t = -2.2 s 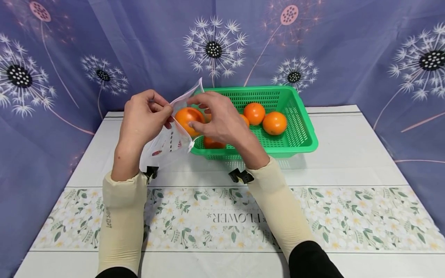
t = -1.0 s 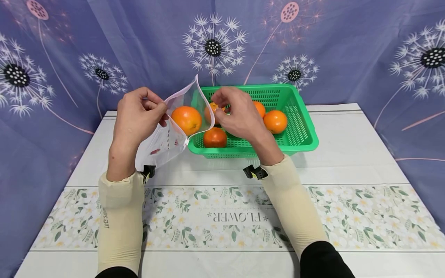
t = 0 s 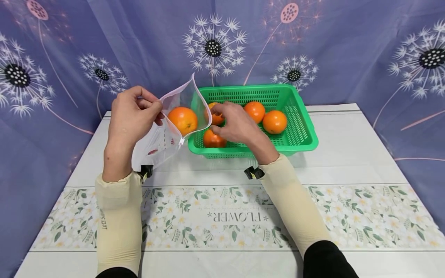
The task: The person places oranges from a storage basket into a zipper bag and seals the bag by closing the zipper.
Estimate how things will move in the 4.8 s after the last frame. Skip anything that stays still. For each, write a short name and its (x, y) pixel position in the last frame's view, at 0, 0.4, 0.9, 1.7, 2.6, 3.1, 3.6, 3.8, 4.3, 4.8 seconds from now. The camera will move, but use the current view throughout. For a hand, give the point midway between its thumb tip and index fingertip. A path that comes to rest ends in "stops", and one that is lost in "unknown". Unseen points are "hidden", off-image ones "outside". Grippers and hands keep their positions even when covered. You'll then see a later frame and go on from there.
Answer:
orange: (182, 121) (181, 122) (180, 122) (175, 125) (155, 142) stops
orange: (214, 139) (214, 139) (215, 138) (215, 137) (215, 136) (217, 132) (220, 126) (222, 124) (225, 118) (225, 115)
right hand: (213, 124) (208, 131) (212, 135) (213, 136) (213, 135) (213, 131) (218, 123) (220, 121) (222, 116) (223, 113)

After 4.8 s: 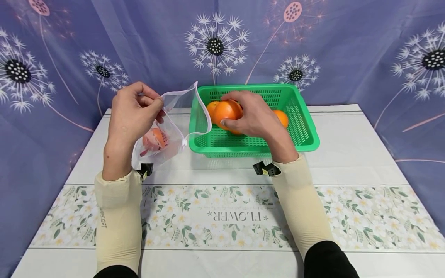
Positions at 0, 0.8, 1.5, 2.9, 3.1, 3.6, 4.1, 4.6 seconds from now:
orange: (155, 140) (154, 140) (155, 139) (154, 140) (153, 140) (146, 141) stops
orange: (227, 114) (221, 111) (213, 113) (191, 121) (174, 127) (167, 139) stops
right hand: (224, 112) (218, 109) (210, 112) (190, 118) (191, 118) (193, 117) (205, 111) (215, 108)

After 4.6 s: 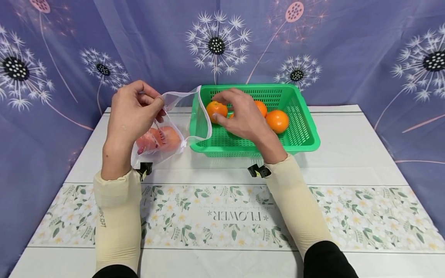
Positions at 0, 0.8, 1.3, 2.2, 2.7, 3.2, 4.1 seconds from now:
orange: (241, 121) (241, 121) (241, 121) (236, 128) (236, 129) (236, 126) (235, 122)
right hand: (216, 108) (222, 112) (228, 116) (232, 128) (232, 129) (233, 126) (231, 122)

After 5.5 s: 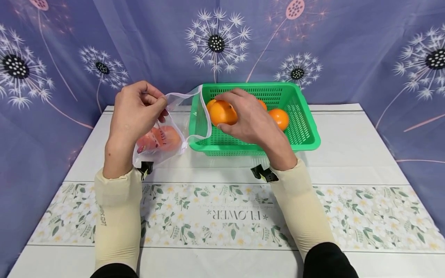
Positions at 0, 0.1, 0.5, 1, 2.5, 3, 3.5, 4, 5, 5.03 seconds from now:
orange: (223, 114) (222, 114) (218, 114) (211, 115) (196, 116) (195, 116) (177, 125) stops
left hand: (166, 98) (166, 99) (167, 99) (167, 99) (168, 99) (168, 99) (166, 98) (161, 96) (148, 89) (148, 88)
right hand: (220, 114) (219, 113) (213, 113) (207, 115) (191, 115) (190, 116) (192, 115) (208, 107) (235, 102) (235, 102)

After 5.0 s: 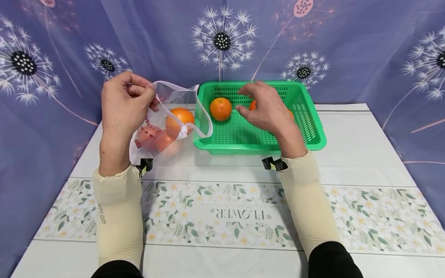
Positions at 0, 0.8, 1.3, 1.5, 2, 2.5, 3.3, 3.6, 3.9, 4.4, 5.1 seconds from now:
orange: (287, 117) (287, 117) (287, 117) (287, 117) (280, 120) (277, 122) (273, 121) (271, 119) (271, 118) (269, 116) (258, 113)
right hand: (241, 101) (263, 105) (272, 109) (274, 111) (276, 119) (275, 123) (271, 121) (270, 119) (269, 118) (268, 115) (260, 114)

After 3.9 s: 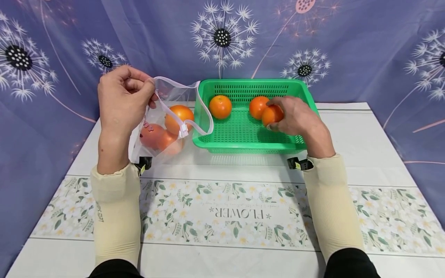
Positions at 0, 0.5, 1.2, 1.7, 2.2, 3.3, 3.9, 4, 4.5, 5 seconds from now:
orange: (273, 117) (271, 115) (261, 111) (251, 111) (243, 110) (215, 108) (201, 108) (200, 108) (198, 109) (195, 109)
right hand: (270, 117) (269, 114) (261, 112) (253, 112) (244, 112) (214, 112) (202, 112) (200, 112) (196, 112) (193, 111)

